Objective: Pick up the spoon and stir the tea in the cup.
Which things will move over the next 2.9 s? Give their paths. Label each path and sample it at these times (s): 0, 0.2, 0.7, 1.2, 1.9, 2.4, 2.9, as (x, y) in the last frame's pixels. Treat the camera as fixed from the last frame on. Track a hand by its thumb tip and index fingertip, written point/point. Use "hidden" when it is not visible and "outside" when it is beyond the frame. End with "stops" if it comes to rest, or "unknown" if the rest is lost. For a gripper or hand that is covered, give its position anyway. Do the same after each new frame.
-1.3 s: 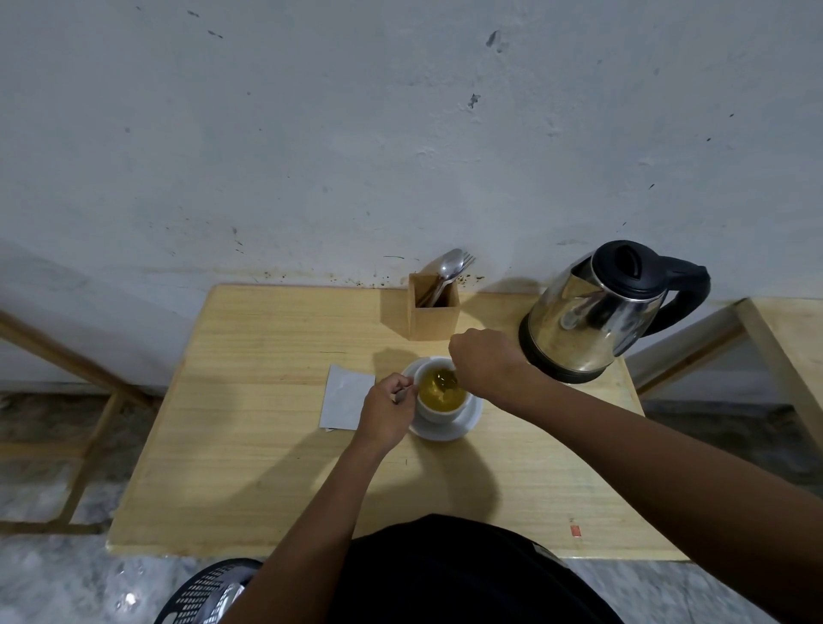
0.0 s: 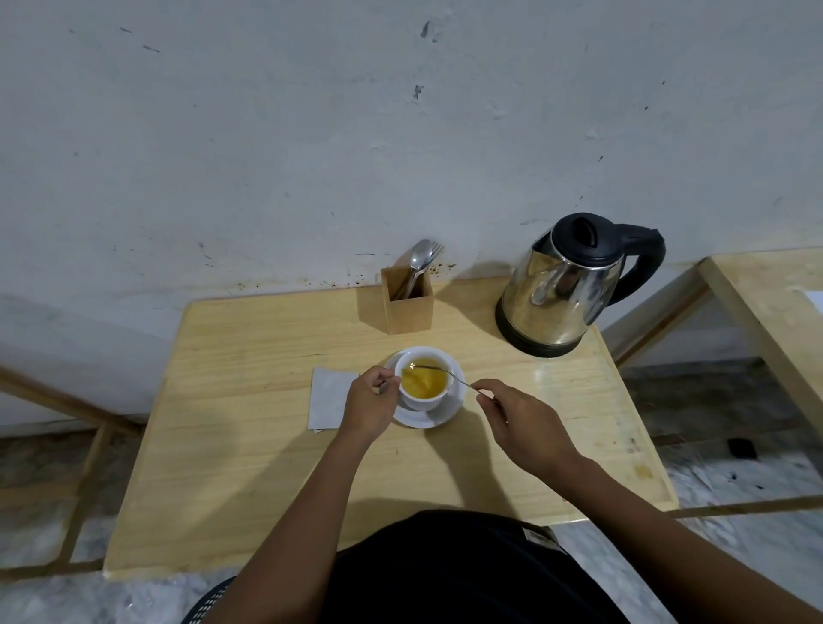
small metal teaspoon: (454, 376) (456, 377) (462, 370) (453, 381) (493, 371) (487, 377) (490, 378)
right hand: (481, 398)/(472, 384) (484, 402)/(477, 387) (482, 398)/(477, 384) (479, 407)/(470, 400) (503, 393)/(497, 402) (500, 399)/(493, 415) (495, 402)/(494, 399)

